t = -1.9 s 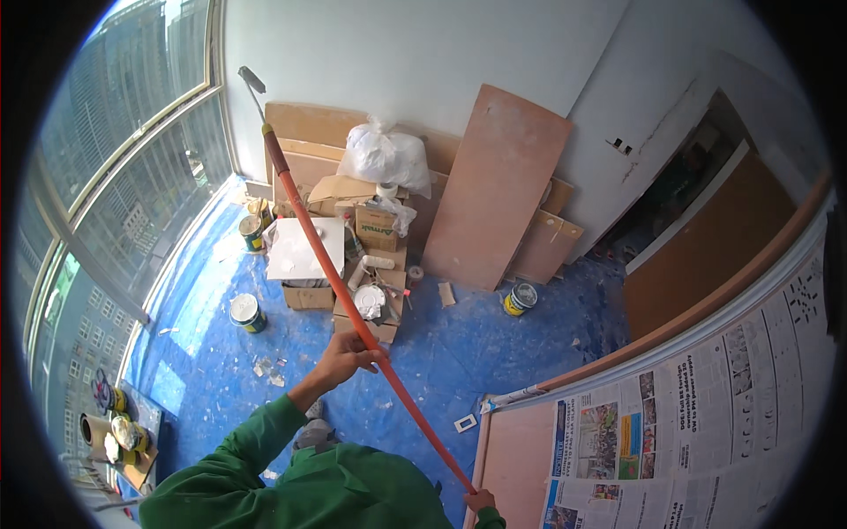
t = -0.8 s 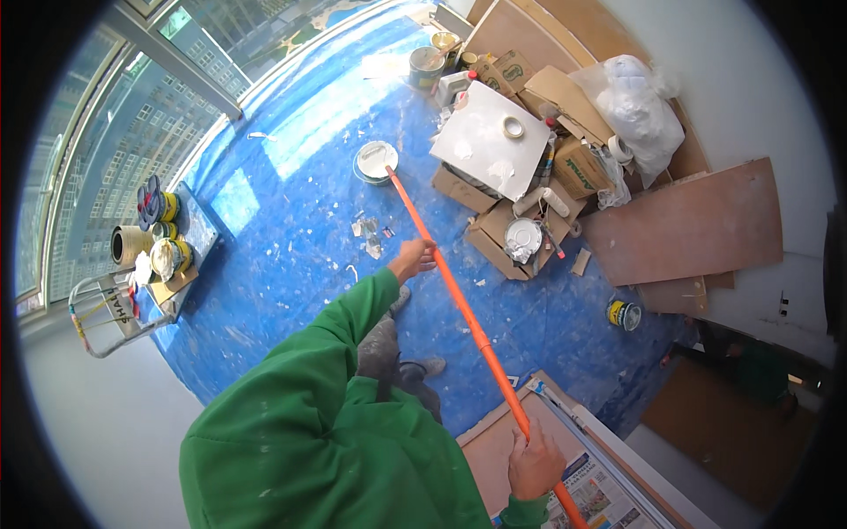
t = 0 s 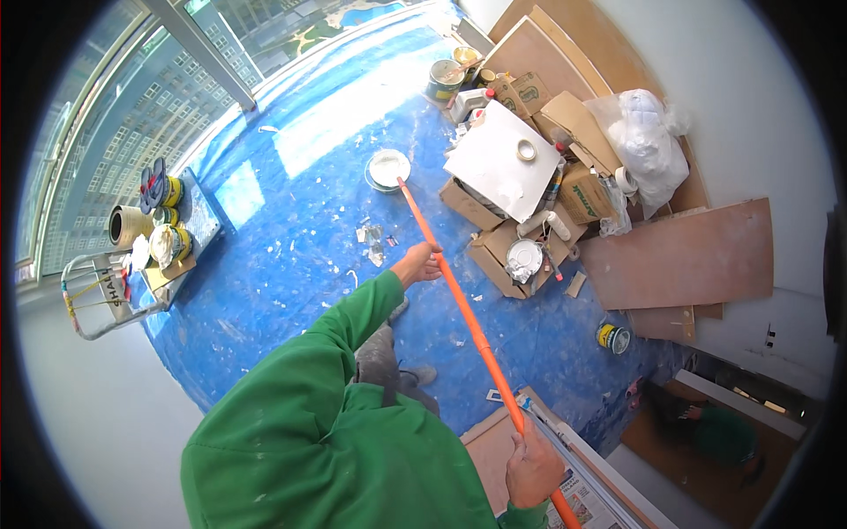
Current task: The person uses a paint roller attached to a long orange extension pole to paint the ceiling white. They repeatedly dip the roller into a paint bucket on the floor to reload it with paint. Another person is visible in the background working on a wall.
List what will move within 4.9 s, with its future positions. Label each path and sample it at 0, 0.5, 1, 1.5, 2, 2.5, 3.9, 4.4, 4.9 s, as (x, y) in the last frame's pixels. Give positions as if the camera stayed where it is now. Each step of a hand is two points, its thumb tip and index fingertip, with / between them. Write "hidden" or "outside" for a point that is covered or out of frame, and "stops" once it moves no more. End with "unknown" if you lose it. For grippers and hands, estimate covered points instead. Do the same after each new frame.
paint roller on long orange extension pole: (457, 294) (458, 313) (439, 314) (442, 333) (432, 348) (711, 410) hidden hidden hidden
left hand: (441, 250)/(438, 259) (444, 257)/(433, 267) (431, 261)/(421, 273) (433, 283)/(428, 286) (439, 339)/(430, 337) (650, 480)/(645, 471) unknown
right hand: (519, 445)/(534, 424) (510, 464)/(524, 444) (480, 467)/(493, 449) (475, 489)/(490, 476) (443, 513)/(445, 505) (444, 506)/(447, 498) outside outside/(576, 526) (567, 516)/(555, 508)

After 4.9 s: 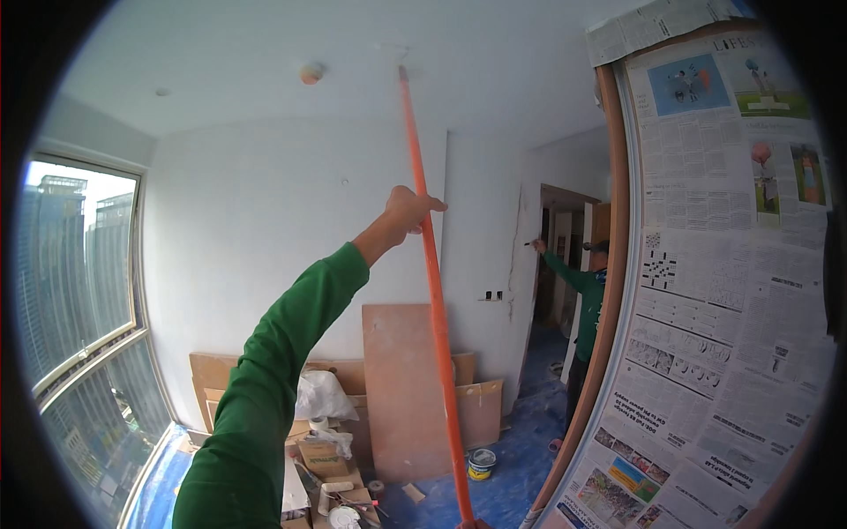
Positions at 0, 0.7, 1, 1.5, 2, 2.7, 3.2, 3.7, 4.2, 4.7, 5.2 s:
paint roller on long orange extension pole: (433, 267) (454, 280) (433, 285) (396, 265) (381, 266) (381, 257) (403, 279) (408, 288) (436, 282) (414, 291) (388, 281)
left hand: (442, 206)/(426, 211) (460, 235)/(448, 240) (437, 236)/(428, 240) (406, 241)/(399, 245) (389, 250)/(383, 253) (387, 234)/(381, 239) (413, 250)/(402, 258) (427, 311)/(415, 321) (457, 394)/(442, 393) (432, 369)/(427, 373) (399, 298)/(392, 306)
right hand: (465, 522)/outside outside (470, 524)/outside (422, 436)/(422, 449) (389, 363)/(392, 382) (388, 343)/(391, 361) (414, 434)/(421, 450) (422, 520)/(432, 526) outside outside (399, 477)/(406, 486)

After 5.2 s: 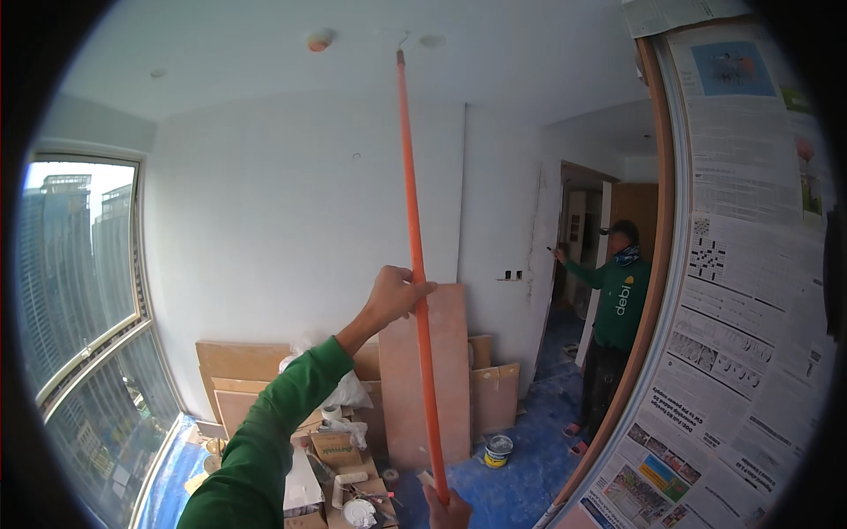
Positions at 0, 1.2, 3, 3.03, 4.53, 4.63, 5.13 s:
paint roller on long orange extension pole: (418, 264) (377, 238) (441, 244) (441, 245) (408, 255) (410, 255) (408, 269)
left hand: (432, 284)/(423, 293) (383, 213)/(378, 219) (461, 417)/(440, 412) (463, 420)/(443, 414) (424, 331)/(410, 335) (429, 347)/(413, 348) (422, 347)/(413, 346)
right hand: (430, 488)/(437, 496) (372, 337)/(380, 352) outside/(436, 528) outside/(436, 528) (419, 501)/(421, 506) (420, 505)/(423, 510) (419, 520)/(426, 524)

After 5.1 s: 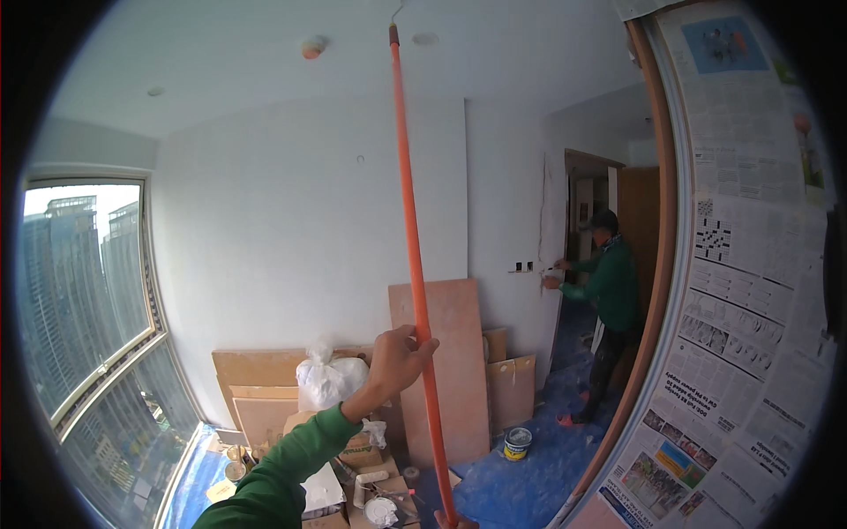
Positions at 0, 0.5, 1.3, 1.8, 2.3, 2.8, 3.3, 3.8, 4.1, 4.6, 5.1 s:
paint roller on long orange extension pole: (416, 267) (398, 256) (378, 240) (380, 243) (395, 258) (415, 263) (451, 273) (478, 273) (471, 281) (491, 263) (536, 248)
left hand: (431, 342)/(423, 341) (404, 275)/(397, 282) (383, 219)/(377, 226) (388, 225)/(380, 233) (406, 274)/(395, 285) (434, 345)/(422, 355) (461, 294)/(463, 302) (482, 243)/(478, 249) (468, 237)/(464, 242) (492, 211)/(480, 219) (566, 267)/(546, 296)
right hand: (437, 515)/(445, 518) (413, 453)/(419, 458) (378, 344)/(385, 359) (380, 371)/(389, 386) (410, 467)/(418, 466) outside outside outside (491, 521)/(495, 528) (504, 507)/(506, 513) outside

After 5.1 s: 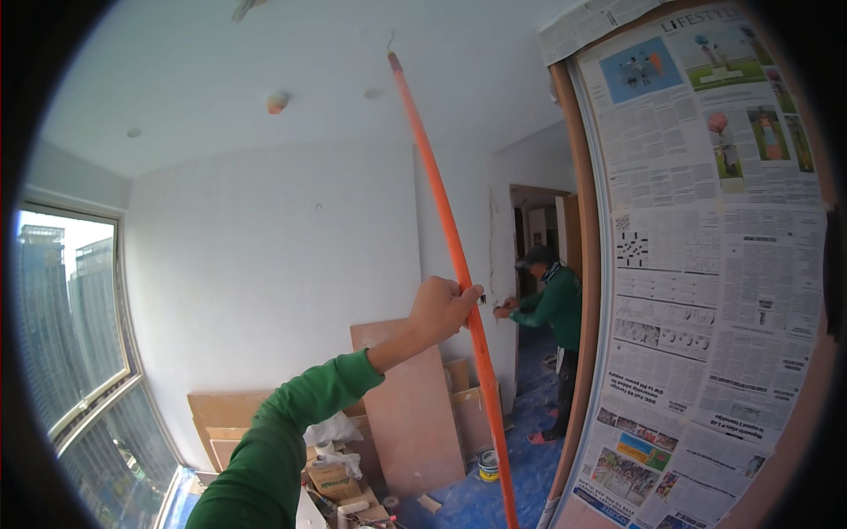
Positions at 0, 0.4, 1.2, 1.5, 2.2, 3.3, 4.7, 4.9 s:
paint roller on long orange extension pole: (463, 278) (482, 277) (458, 291) (448, 290) (477, 286) (439, 342) (387, 280) (383, 280)
left hand: (478, 288)/(467, 313) (501, 320)/(492, 333) (454, 261)/(449, 275) (437, 245)/(433, 257) (483, 274)/(473, 289) (444, 346)/(443, 348) (385, 251)/(383, 254) (383, 257)/(382, 260)
right hand: outside outside (499, 509)/(505, 512) (488, 488)/(493, 494) (510, 520)/(513, 524) outside (414, 401)/(419, 417) (406, 380)/(414, 399)

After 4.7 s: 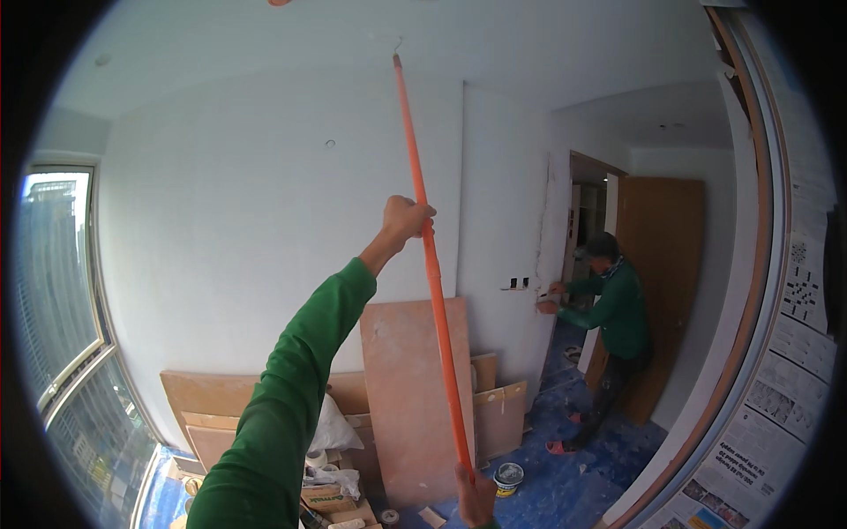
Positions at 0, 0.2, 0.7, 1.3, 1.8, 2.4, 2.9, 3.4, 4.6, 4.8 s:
paint roller on long orange extension pole: (431, 264) (423, 262) (417, 249) (452, 263) (467, 297) (428, 283) (393, 256) (376, 253) (465, 319) (448, 343)
left hand: (430, 211)/(427, 217) (424, 221)/(421, 225) (417, 212)/(414, 217) (464, 267)/(456, 282) (485, 324)/(478, 339) (429, 262)/(428, 275) (394, 225)/(391, 233) (377, 227)/(373, 234) (484, 330)/(462, 350) (465, 371)/(449, 378)
right hand: (456, 468)/(460, 484) (448, 437)/(455, 460) (439, 393)/(443, 418) (480, 495)/(480, 504) outside (454, 502)/(461, 508) (415, 422)/(419, 443) (397, 412)/(403, 435) outside outside

